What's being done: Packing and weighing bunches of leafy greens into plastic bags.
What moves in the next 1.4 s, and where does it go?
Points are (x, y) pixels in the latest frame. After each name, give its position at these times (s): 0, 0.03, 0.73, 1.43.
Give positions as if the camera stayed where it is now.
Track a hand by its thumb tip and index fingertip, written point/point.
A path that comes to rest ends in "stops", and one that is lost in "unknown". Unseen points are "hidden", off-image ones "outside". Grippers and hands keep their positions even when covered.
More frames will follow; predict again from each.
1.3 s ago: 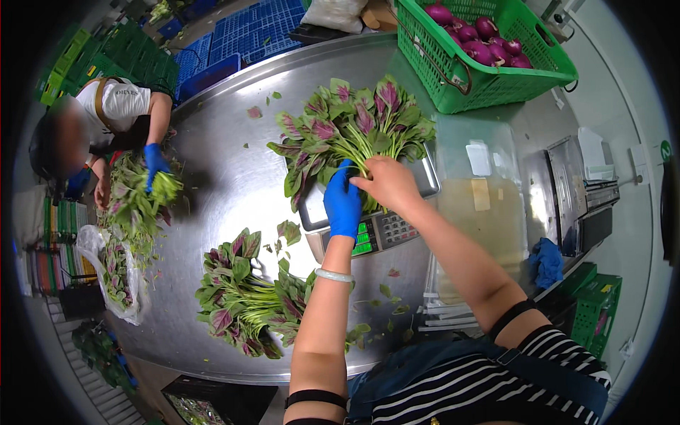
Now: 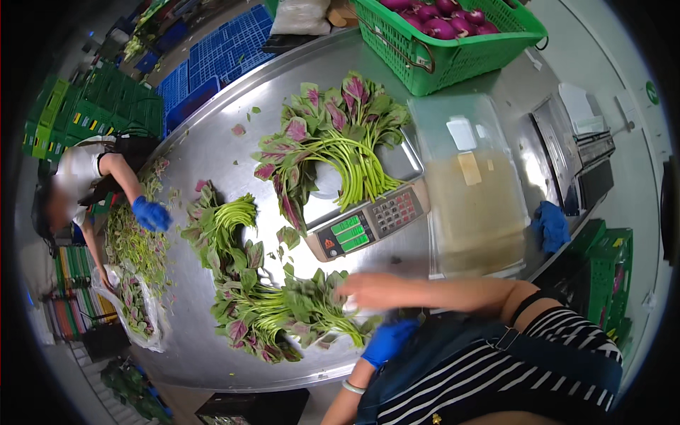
bunch of green and purple amaranth: (334, 145) (334, 145) (356, 114) (473, 204)
left hand: (409, 327)/(412, 316) (406, 327)/(409, 317) (348, 128)/(361, 137) (472, 231)/(467, 228)
right hand: (358, 294)/(350, 288) (360, 284)/(352, 277) (374, 145)/(382, 135) (490, 235)/(486, 228)

